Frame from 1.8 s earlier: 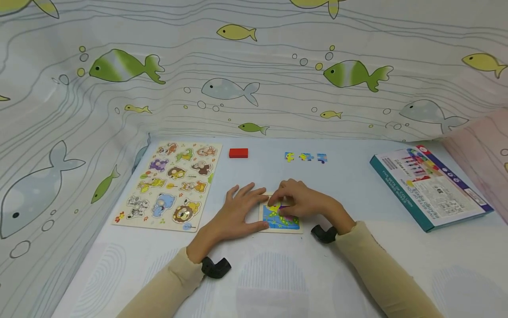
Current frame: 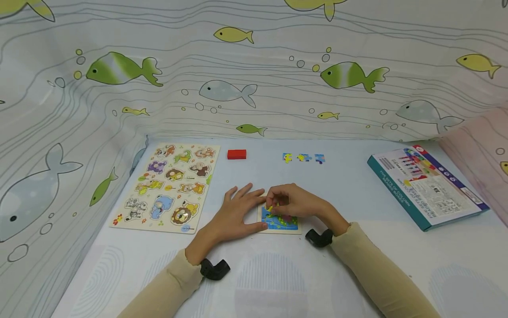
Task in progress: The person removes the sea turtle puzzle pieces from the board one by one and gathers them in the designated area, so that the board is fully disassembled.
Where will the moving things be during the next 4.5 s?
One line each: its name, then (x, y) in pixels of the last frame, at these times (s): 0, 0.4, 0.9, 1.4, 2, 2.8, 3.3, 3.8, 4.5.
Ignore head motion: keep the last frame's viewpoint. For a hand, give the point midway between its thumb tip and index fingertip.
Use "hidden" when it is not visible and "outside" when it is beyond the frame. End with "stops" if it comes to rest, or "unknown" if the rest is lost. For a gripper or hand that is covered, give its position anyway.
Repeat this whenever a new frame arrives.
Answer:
blue and yellow puzzle piece: (268, 212) (269, 209) (285, 186) (292, 183) (291, 183) (289, 176) (288, 171) stops
right hand: (264, 211) (265, 208) (284, 183) (289, 184) (289, 184) (286, 177) (286, 172) stops

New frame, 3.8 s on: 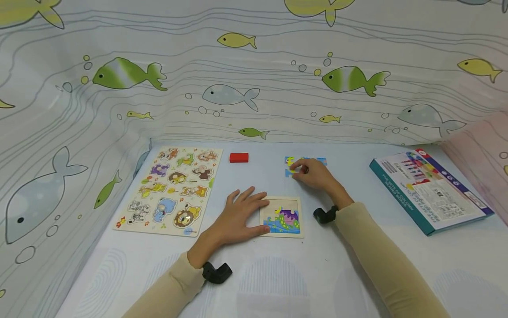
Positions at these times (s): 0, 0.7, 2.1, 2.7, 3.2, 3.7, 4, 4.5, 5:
right hand: (289, 173) (290, 175) (284, 203) (279, 214) (279, 215) (279, 215) (279, 215) stops

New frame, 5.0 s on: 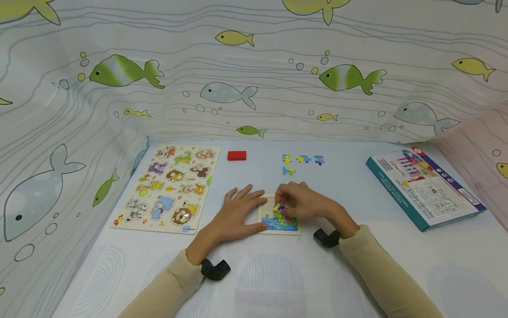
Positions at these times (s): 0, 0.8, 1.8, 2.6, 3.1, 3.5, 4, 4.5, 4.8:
green, yellow and purple puzzle piece: (279, 210) (291, 193) (302, 183) (302, 180) (304, 179) (303, 174) stops
right hand: (274, 210) (288, 189) (300, 185) (302, 182) (304, 179) (304, 174) stops

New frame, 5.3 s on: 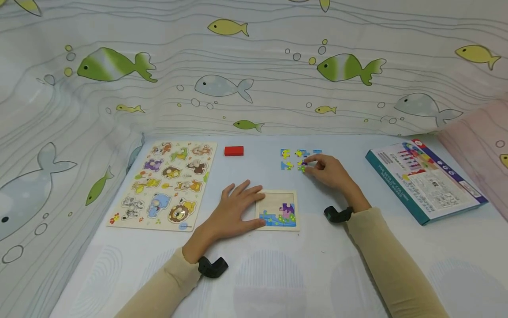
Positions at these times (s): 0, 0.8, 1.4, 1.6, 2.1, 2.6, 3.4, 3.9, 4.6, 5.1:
purple and pink puzzle piece: (287, 208) (287, 208) (287, 208) (285, 205) (285, 205) (285, 205) (285, 206) (291, 191) (319, 175) (317, 169)
right hand: (302, 166) (280, 194) (279, 201) (278, 204) (279, 209) (279, 209) (279, 207) (286, 193) (314, 177) (313, 171)

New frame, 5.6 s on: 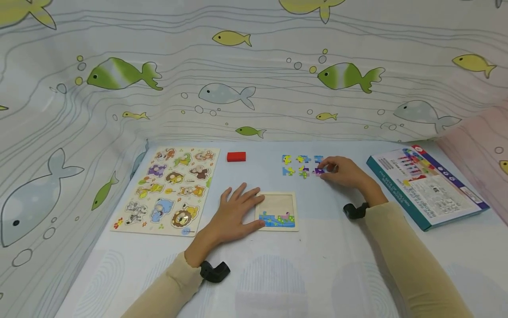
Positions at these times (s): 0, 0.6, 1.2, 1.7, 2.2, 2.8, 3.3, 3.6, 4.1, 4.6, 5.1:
right hand: (317, 173) (315, 171) (287, 194) (264, 222) stops

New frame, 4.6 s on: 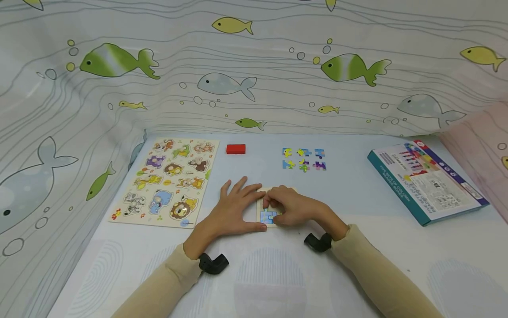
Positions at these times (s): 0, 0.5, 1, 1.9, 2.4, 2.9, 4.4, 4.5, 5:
blue corner puzzle piece: (266, 217) (266, 217) (266, 216) (265, 215) (273, 201) (293, 180) (289, 178) stops
right hand: (266, 216) (266, 214) (265, 214) (262, 212) (270, 196) (290, 176) (286, 179) (286, 179) (278, 214)

